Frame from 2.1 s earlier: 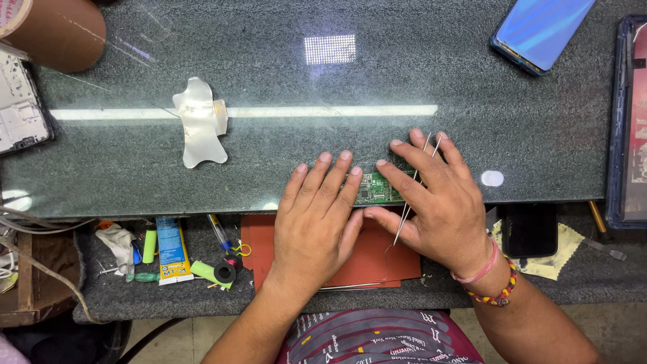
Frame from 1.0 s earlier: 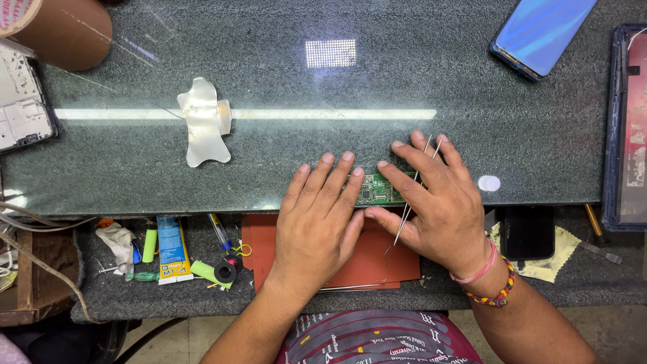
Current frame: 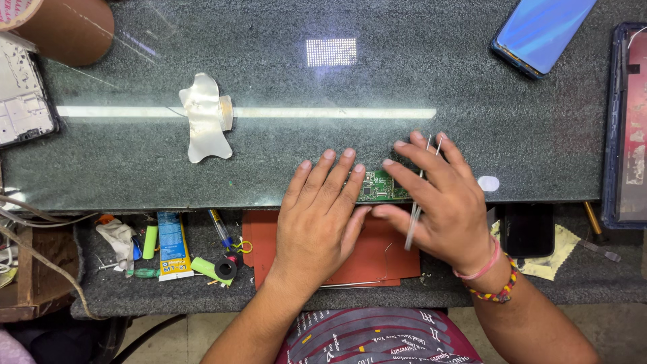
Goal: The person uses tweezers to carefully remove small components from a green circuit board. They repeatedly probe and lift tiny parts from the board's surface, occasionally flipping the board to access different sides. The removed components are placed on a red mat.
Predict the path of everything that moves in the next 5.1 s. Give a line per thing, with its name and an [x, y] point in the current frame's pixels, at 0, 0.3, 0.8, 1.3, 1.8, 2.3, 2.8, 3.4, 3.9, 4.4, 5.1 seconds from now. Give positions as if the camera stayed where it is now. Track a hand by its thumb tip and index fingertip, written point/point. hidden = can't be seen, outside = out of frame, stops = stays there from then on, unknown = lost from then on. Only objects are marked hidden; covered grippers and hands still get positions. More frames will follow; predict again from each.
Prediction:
green circuit board: [377, 185] [383, 186] [379, 185] [376, 180] [376, 180] [376, 180] [376, 180] [370, 191] [369, 197] [368, 193] [361, 166]
metal tweezers: [421, 192] [510, 215] [473, 249] [428, 242] [411, 247] [405, 244] [416, 242] [461, 253] [485, 241] [492, 224] [479, 223]
left hand: [364, 210]/[360, 166] [367, 208]/[356, 165] [360, 210]/[353, 182] [331, 217]/[330, 196] [190, 246]/[178, 238] [228, 252]/[212, 239] [270, 239]/[258, 222] [334, 213]/[340, 186] [317, 218]/[304, 185] [308, 207]/[293, 193] [303, 177]/[290, 141]
right hand: [376, 212]/[390, 165] [555, 233]/[479, 195] [435, 241]/[447, 238] [416, 253]/[421, 236] [408, 260]/[409, 239] [402, 258]/[405, 238] [412, 264]/[415, 259] [472, 227]/[448, 239] [460, 238]/[481, 234] [474, 225]/[489, 218] [459, 218]/[475, 212]

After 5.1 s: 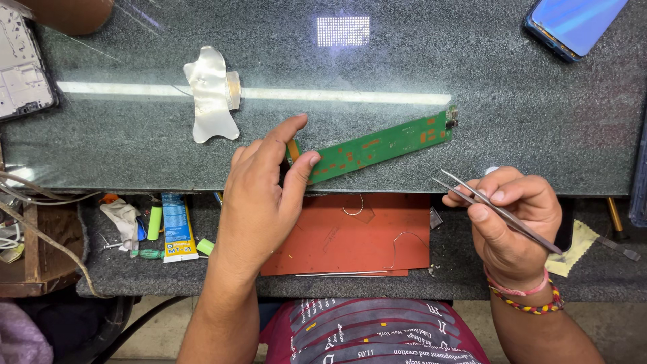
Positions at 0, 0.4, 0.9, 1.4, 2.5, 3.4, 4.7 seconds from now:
green circuit board: [374, 149] [377, 150] [384, 150] hidden [383, 151] [398, 150] [384, 154]
metal tweezers: [499, 212] [511, 211] [476, 220] [442, 202] [441, 204] [450, 211] [444, 231]
left hand: [315, 156]/[303, 118] [324, 156]/[305, 119] [376, 194]/[369, 162] unknown
right hand: [478, 206]/[496, 200] [478, 200]/[499, 198] [439, 201]/[461, 201] [407, 185]/[427, 186] [407, 185]/[424, 185] [415, 192]/[430, 190] [441, 243]/[413, 202]

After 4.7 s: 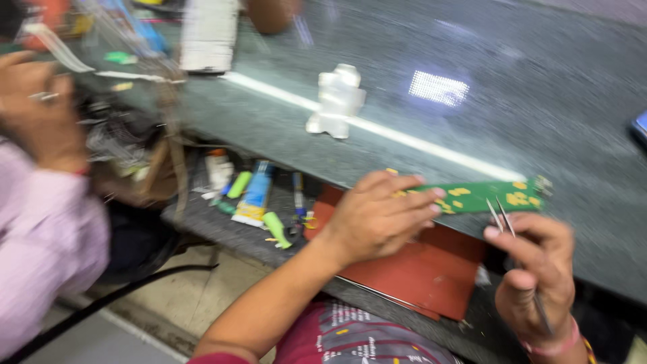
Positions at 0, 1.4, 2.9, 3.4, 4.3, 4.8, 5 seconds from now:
green circuit board: [463, 197] [466, 205] [473, 187] [473, 187] [484, 202] [473, 206] [472, 204]
metal tweezers: [519, 263] [544, 224] outside [619, 341] [583, 334] [545, 324] [545, 324]
black smartphone: [610, 344] [610, 344] [610, 344] [607, 339] [645, 353] stops
grey felt-lined drawer: [389, 311] [389, 311] [380, 350] [384, 355] [380, 362] stops
left hand: [422, 225]/[434, 210] [426, 218]/[439, 205] [355, 343]/[360, 327] [368, 340]/[359, 323] [427, 233]/[439, 215] [417, 215]/[435, 198] [425, 220]/[440, 199]
right hand: [514, 270]/[493, 231] [476, 238]/[497, 241] outside [570, 338]/[619, 352] outside/[566, 347] outside outside

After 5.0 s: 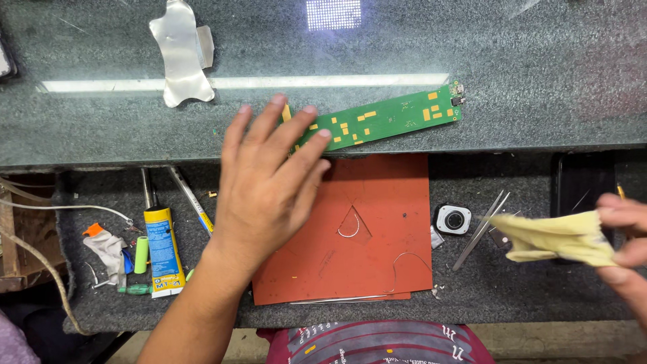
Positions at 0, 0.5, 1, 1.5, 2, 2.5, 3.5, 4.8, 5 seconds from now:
metal tweezers: [481, 231] [481, 231] [481, 231] [480, 223] [479, 220] [474, 221] [439, 171] [501, 149] [424, 173]
yellow cleaning cloth: [556, 238] [372, 144] [364, 167] [354, 202] [361, 177] [378, 163] [364, 144] [368, 170] [368, 170]
left hand: [325, 163]/[328, 132] [347, 163]/[348, 133] [347, 164]/[347, 133] [365, 222]/[368, 196] [353, 225]/[371, 204] [356, 220]/[380, 194] [353, 166]/[359, 133] [349, 168]/[345, 132] [335, 163]/[341, 131]
right hand: [574, 264]/[572, 251] [395, 162]/[391, 137] [404, 180]/[397, 168] [394, 213]/[391, 195] [480, 256]/[466, 239] [491, 234]/[480, 185] [407, 163]/[431, 166] [471, 115]/[485, 117] [405, 159]/[407, 145]

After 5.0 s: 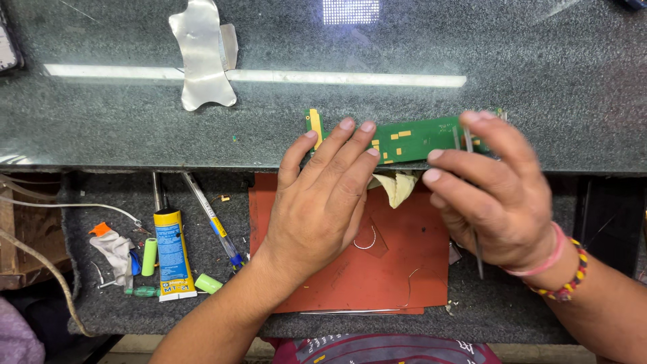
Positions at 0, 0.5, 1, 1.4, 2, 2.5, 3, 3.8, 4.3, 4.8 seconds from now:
green circuit board: [406, 141] [420, 132] [399, 125] [400, 128] [398, 128] [397, 128] [397, 129] stops
metal tweezers: [472, 202] [545, 184] [568, 166] [489, 192] [479, 192] [478, 194] [484, 194] [500, 184] [478, 172] [472, 173]
left hand: [361, 179]/[372, 148] [344, 161]/[351, 146] [366, 174]/[355, 135] [355, 179]/[362, 144] unknown
right hand: [438, 179]/[443, 167] [536, 189]/[529, 134] [539, 159]/[558, 161] [442, 180]/[472, 181] [435, 184]/[462, 182] [433, 186]/[460, 185] [437, 183]/[466, 183] [449, 174]/[478, 179] [435, 172]/[452, 163] [438, 173]/[452, 162]

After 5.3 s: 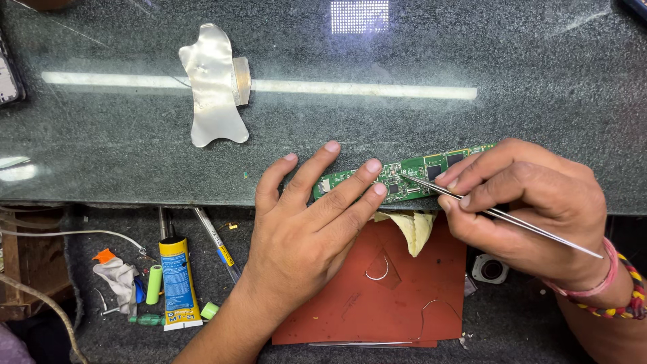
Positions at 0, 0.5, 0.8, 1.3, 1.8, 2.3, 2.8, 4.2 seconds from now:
metal tweezers: [501, 215] [501, 213] [502, 211] [500, 207] [503, 205] [497, 205] [498, 203] [536, 192]
right hand: [446, 201]/[475, 205] [444, 205]/[469, 208] [447, 205]/[469, 205] [448, 205]/[467, 204] [448, 203]/[469, 203] [447, 206]/[462, 202] [446, 204]/[459, 198] [470, 181]/[490, 181]

